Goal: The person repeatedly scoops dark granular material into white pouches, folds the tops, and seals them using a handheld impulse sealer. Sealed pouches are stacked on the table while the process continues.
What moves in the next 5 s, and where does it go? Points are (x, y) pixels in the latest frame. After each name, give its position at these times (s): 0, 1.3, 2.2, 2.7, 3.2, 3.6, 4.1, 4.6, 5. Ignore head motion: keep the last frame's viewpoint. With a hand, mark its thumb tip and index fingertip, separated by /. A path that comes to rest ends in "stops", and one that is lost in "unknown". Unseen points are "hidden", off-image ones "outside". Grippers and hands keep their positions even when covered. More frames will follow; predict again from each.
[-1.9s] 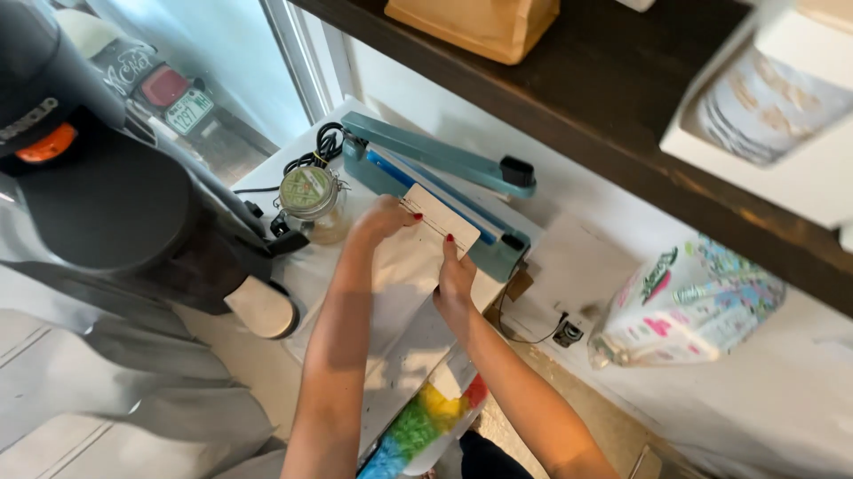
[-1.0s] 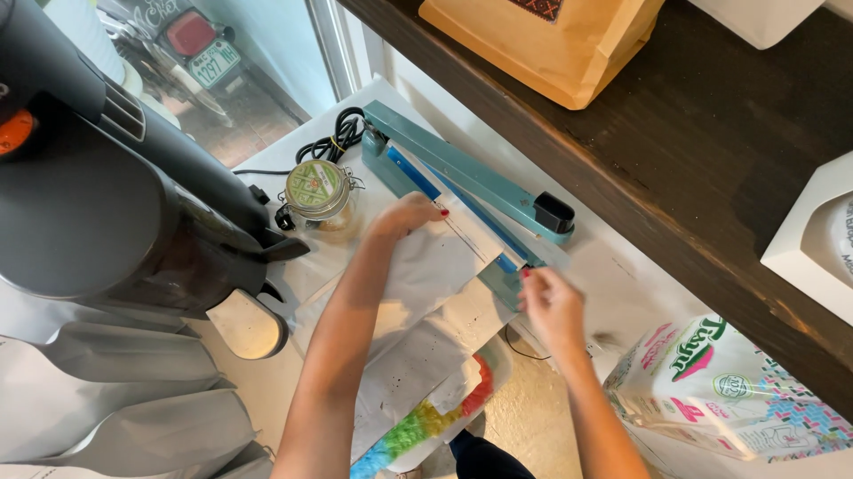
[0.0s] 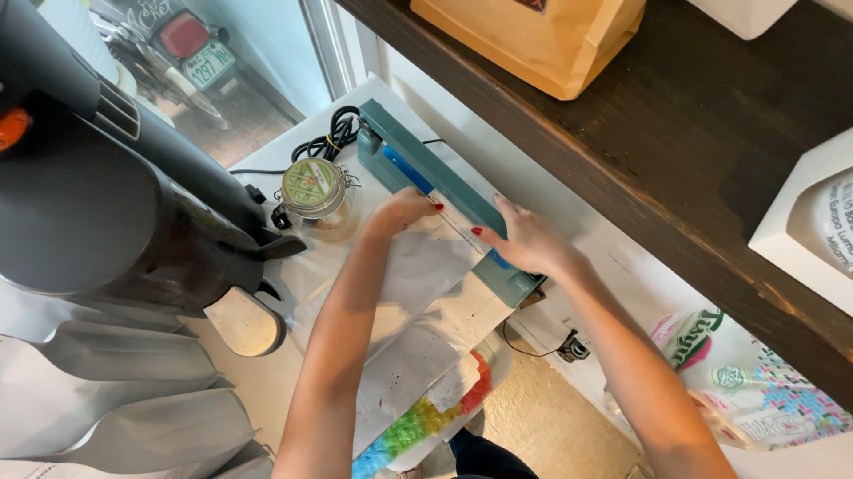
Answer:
white stand-up pouch: (421, 261) (422, 273) (392, 343) (437, 333) (414, 286) (423, 264) (428, 270) stops
left hand: (444, 211)/(434, 209) (448, 232)/(431, 210) (398, 392)/(369, 348) (415, 302)/(409, 313) (411, 241)/(404, 254) (435, 205)/(426, 215) (443, 218)/(434, 228) stops
right hand: (478, 227)/(499, 200) (482, 204)/(505, 166) (460, 423)/(401, 341) (467, 323)/(482, 353) (469, 269)/(459, 276) (469, 249)/(463, 247) (485, 275)/(478, 280) (523, 180)/(518, 172) (487, 223)/(499, 198)

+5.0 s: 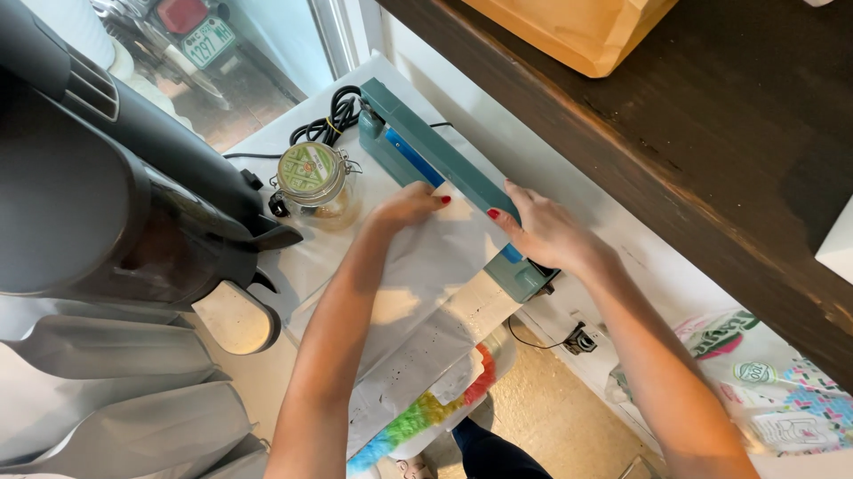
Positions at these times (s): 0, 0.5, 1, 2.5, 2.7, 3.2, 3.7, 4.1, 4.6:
white stand-up pouch: (429, 259) (415, 278) (412, 286) (355, 396) (323, 431) (305, 446) outside (323, 469) (341, 441)
teal impulse sealer: (457, 181) (447, 184) (448, 187) (460, 213) stops
left hand: (453, 203)/(442, 214) (456, 213)/(448, 213) (459, 228)/(447, 211) (333, 352)/(321, 356) (304, 376)/(294, 377) (228, 404)/(248, 404) (219, 464)/(207, 455) outside outside
right hand: (495, 211)/(507, 183) (487, 238)/(515, 198) (489, 244)/(514, 207) (429, 330)/(435, 332) (375, 355)/(382, 358) (312, 346)/(312, 350) (338, 415)/(372, 373) outside/(335, 465) (389, 467)/(373, 436)

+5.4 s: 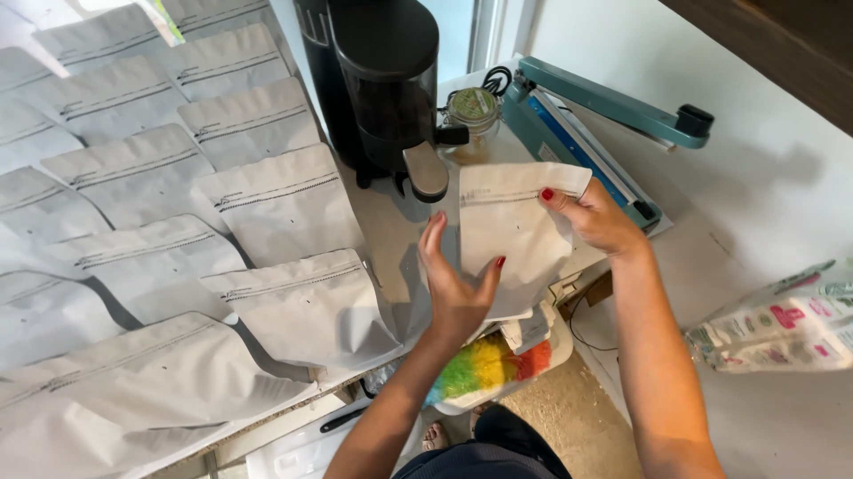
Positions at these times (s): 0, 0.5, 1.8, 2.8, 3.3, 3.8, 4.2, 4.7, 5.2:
white stand-up pouch: (514, 233) (521, 255) outside outside outside hidden hidden hidden hidden
white stand-up pouch: hidden hidden hidden hidden hidden outside (641, 363) (560, 215) (556, 237)
left hand: (497, 258)/(446, 217) (501, 237)/(495, 257) outside outside outside outside (511, 342)/(526, 315) (518, 224)/(508, 210) (520, 234)/(510, 246)
right hand: (536, 195)/(524, 189) (533, 228)/(537, 237) outside unknown

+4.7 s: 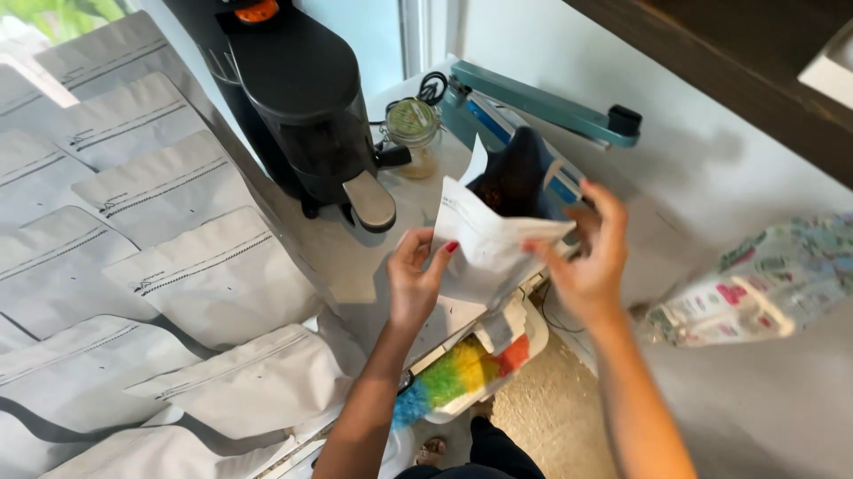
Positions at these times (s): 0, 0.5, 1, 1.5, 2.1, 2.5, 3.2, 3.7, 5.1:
white stand-up pouch: (496, 229) (497, 248) (466, 224) (472, 224) (488, 216) (491, 213) (503, 210) (504, 223) (507, 218)
left hand: (455, 246)/(444, 233) (460, 254)/(452, 268) (438, 251)/(428, 221) (437, 218)/(437, 212) (475, 209)/(459, 205) (457, 197)/(458, 211) (499, 217)/(461, 203) (490, 226)/(490, 216) (496, 213)/(489, 220)
right hand: (527, 238)/(565, 206) (541, 241)/(539, 249) (499, 252)/(508, 231) (474, 250)/(496, 223) (516, 202)/(521, 197) (531, 182)/(528, 192) (500, 216)/(525, 156) (507, 213)/(517, 208) (504, 212)/(511, 198)

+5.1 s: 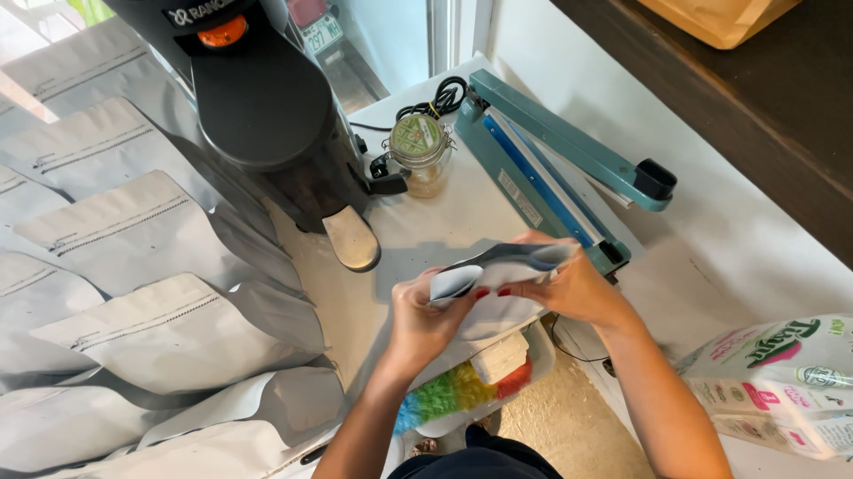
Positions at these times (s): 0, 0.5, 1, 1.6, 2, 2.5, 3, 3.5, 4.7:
white stand-up pouch: (498, 286) (469, 265) (474, 284) (469, 253) (495, 240) (493, 240) (496, 243) (496, 242) (483, 250)
left hand: (482, 286)/(472, 295) (463, 293)/(453, 316) (452, 284)/(402, 246) (483, 207)/(457, 211) (527, 194)/(517, 195) (521, 197)/(515, 200) (525, 195)/(517, 198) (529, 192)/(518, 194) (538, 212)/(529, 193)
right hand: (493, 285)/(502, 269) (511, 246)/(551, 218) (522, 312)/(510, 251) (503, 224)/(500, 238) (551, 216)/(540, 223) (586, 254)/(587, 252) (669, 153)/(672, 146) (587, 170)/(598, 161) (560, 211)/(588, 184)

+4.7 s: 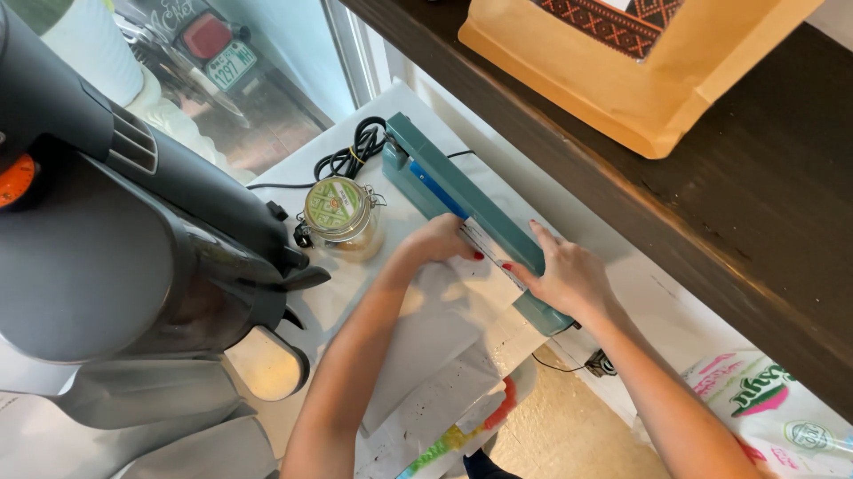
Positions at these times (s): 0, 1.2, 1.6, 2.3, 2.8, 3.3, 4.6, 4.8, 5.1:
white stand-up pouch: (437, 309) (447, 294) (427, 325) (449, 347) (461, 291) stops
teal impulse sealer: (477, 217) (498, 221) (498, 221) (498, 221) (498, 221) (498, 221) (491, 231) (490, 229) (486, 226)
left hand: (487, 260)/(475, 234) (462, 269)/(458, 248) (418, 364)/(415, 355) (435, 298)/(427, 304) (471, 226)/(461, 233) stops
right hand: (509, 266)/(534, 226) (609, 295)/(642, 273) (398, 427)/(407, 353) (490, 328)/(472, 324) (505, 277)/(488, 278) (498, 268)/(484, 271) (533, 233)/(538, 213) (526, 240)/(538, 219) (522, 253)/(533, 226)

